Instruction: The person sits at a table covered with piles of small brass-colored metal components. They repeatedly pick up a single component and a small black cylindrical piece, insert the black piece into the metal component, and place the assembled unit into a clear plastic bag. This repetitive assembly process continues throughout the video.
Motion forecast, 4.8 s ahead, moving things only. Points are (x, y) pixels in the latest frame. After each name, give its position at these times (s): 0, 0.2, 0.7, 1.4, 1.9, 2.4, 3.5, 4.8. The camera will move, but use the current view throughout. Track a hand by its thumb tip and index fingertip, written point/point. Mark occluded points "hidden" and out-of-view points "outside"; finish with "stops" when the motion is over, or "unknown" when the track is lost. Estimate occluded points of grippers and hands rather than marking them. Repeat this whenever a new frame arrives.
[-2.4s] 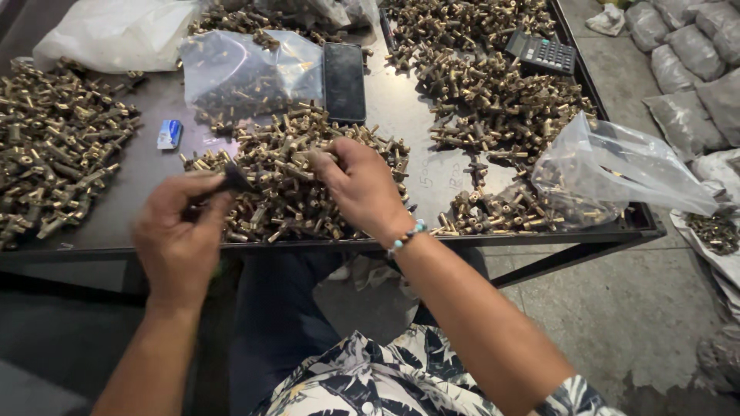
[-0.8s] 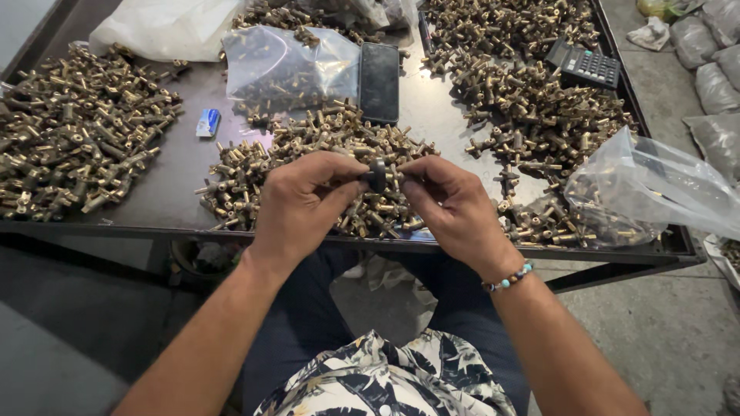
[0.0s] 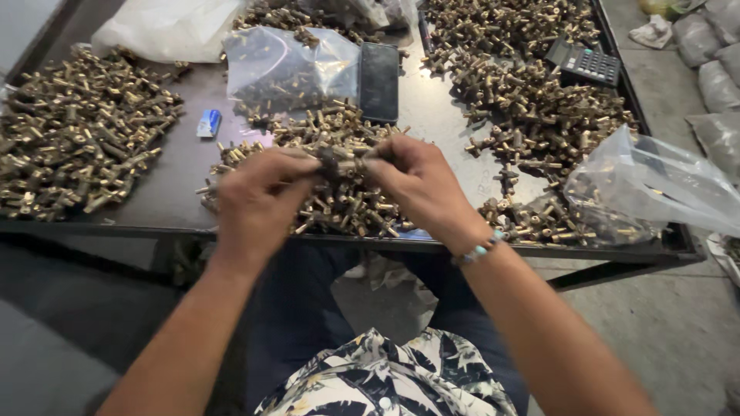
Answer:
black round knob tool: (327, 168) (295, 152) (348, 175) (378, 187) (365, 180) (338, 178) (290, 162) (384, 198)
brass valve fitting: (361, 163) (336, 153) hidden hidden hidden hidden hidden hidden
brass valve fitting: hidden hidden (473, 160) (474, 137) (397, 177) (371, 173) (350, 151) hidden
left hand: (313, 176)/(311, 161) (289, 165)/(283, 155) (338, 188)/(338, 167) (366, 199)/(369, 177) (352, 191)/(353, 172) (323, 191)/(322, 173) (285, 176)/(277, 160) (371, 208)/(372, 191)
right hand: (372, 161)/(371, 164) (370, 148)/(380, 105) (471, 170)/(472, 153) (455, 139)/(466, 142) (394, 184)/(395, 173) (377, 178)/(377, 167) (356, 151)/(355, 147) (489, 150)/(484, 152)

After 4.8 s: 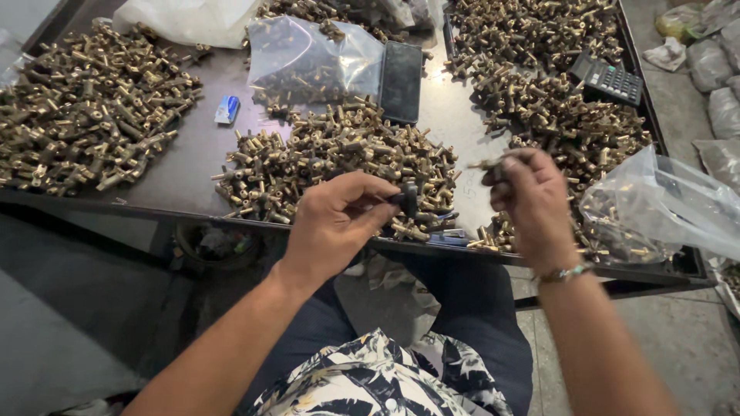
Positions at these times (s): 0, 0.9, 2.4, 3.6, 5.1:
black round knob tool: (406, 200) (402, 211) (371, 193) (429, 211) (368, 198)
brass valve fitting: (495, 172) (423, 213) hidden hidden hidden
brass valve fitting: hidden hidden (537, 197) (452, 215) hidden
left hand: (392, 209)/(395, 192) (391, 205)/(398, 198) (358, 203)/(356, 188) (410, 217)/(414, 200) (354, 211)/(353, 193)
right hand: (509, 160)/(503, 161) (435, 222)/(435, 207) (531, 202)/(543, 192) (463, 207)/(447, 213) (530, 230)/(547, 220)

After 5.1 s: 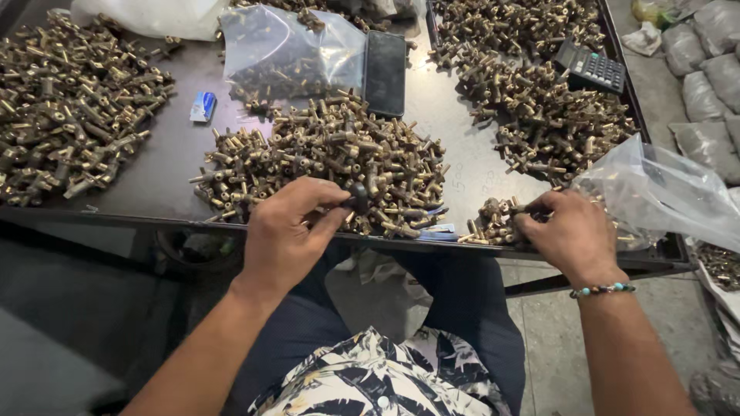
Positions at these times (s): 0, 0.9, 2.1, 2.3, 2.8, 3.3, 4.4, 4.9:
black round knob tool: (357, 199) (420, 208) (331, 187) (337, 188) (367, 197) (378, 209) (412, 213) (398, 209)
brass valve fitting: (523, 214) (445, 216) hidden hidden hidden hidden hidden hidden
brass valve fitting: hidden hidden hidden hidden (501, 206) (500, 196) (439, 216) (432, 228)
left hand: (343, 212)/(341, 194) (403, 216)/(405, 198) (320, 197)/(317, 183) (326, 196)/(322, 184) (353, 207)/(351, 193) (365, 218)/(364, 203) (395, 211)/(400, 199) (381, 227)/(386, 213)
right hand: (521, 222)/(537, 211) (464, 205)/(442, 212) (390, 163)/(403, 124) (456, 178)/(462, 155) (503, 213)/(497, 194) (506, 197)/(514, 190) (444, 221)/(435, 211) (439, 201)/(429, 222)

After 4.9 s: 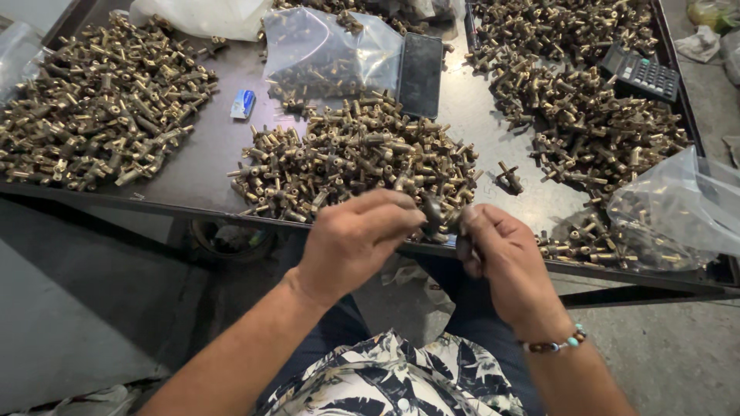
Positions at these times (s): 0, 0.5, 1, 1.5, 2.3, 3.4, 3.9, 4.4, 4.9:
black round knob tool: (430, 213) (378, 199) (423, 210) (444, 205) (437, 224) (427, 215) (437, 226) (452, 217) (450, 217)
brass valve fitting: (509, 178) (509, 178) (512, 174) (468, 214) (459, 229) hidden hidden hidden hidden
brass valve fitting: hidden hidden hidden hidden hidden hidden (548, 206) (483, 220) (476, 226)
left hand: (411, 230)/(418, 216) (368, 210)/(367, 193) (407, 220)/(409, 205) (426, 217)/(431, 198) (421, 232)/(424, 213) (411, 224)/(411, 212) (421, 234)/(419, 220) (433, 226)/(436, 214) (432, 224)/(435, 211)
right hand: (471, 206)/(459, 227) (500, 168)/(534, 143) (507, 180)/(521, 167) (473, 225)/(464, 215) (456, 230)/(450, 239) (531, 249)/(531, 228) (538, 206)/(549, 198) (506, 219)/(490, 208) (492, 234)/(482, 222)

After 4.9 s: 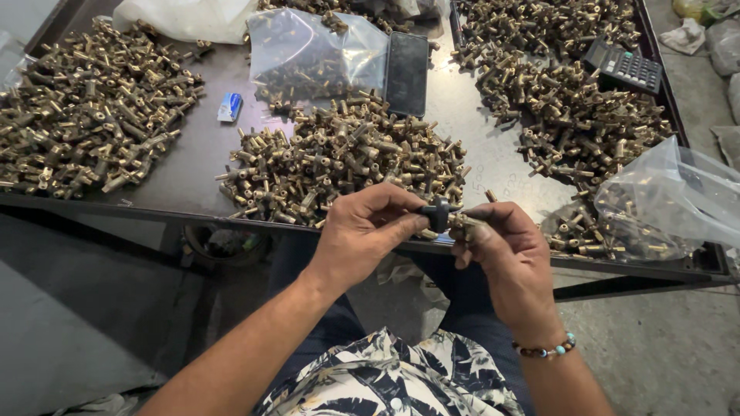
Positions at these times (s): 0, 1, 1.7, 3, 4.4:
black round knob tool: (438, 215) (407, 210) (346, 175) (441, 218) (398, 201)
brass valve fitting: (465, 223) (442, 208) hidden hidden hidden
left hand: (421, 222)/(423, 209) (389, 216)/(390, 206) (331, 180)/(335, 157) (425, 224)/(430, 206) (385, 209)/(384, 196)
right hand: (480, 230)/(471, 218) (461, 206)/(455, 203) (522, 204)/(526, 183) (475, 231)/(474, 218) (493, 200)/(507, 171)

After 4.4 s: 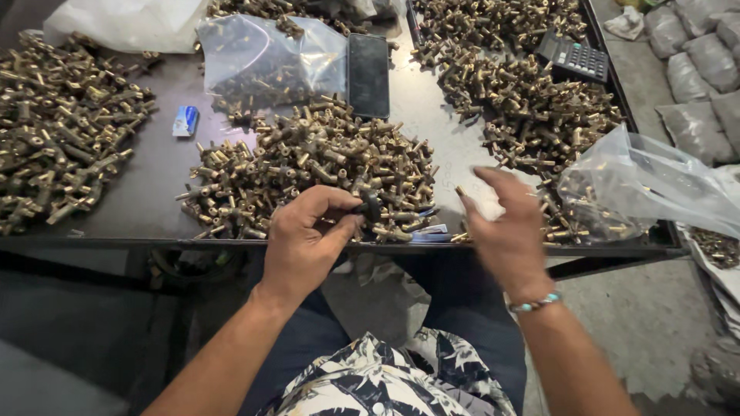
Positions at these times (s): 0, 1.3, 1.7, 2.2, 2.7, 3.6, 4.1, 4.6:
black round knob tool: (369, 208) (416, 215) (408, 208) (405, 218) (397, 221) (378, 219) (394, 229) (405, 202)
brass valve fitting: hidden (462, 201) (442, 207) (436, 221) (419, 225) hidden hidden hidden
brass valve fitting: hidden hidden hidden hidden hidden hidden (487, 163) (464, 184)
left hand: (357, 217)/(354, 205) (399, 228)/(401, 212) (394, 219)/(396, 204) (389, 231)/(390, 215) (378, 233)/(381, 214) (366, 230)/(364, 216) (382, 242)/(382, 227) (391, 216)/(389, 198)
right hand: (463, 198)/(474, 168) (469, 198)/(464, 197) (457, 204)/(447, 201) (434, 228)/(429, 211) (421, 226)/(413, 219) (493, 166)/(502, 136) (489, 169)/(500, 159) (476, 183)/(469, 170)

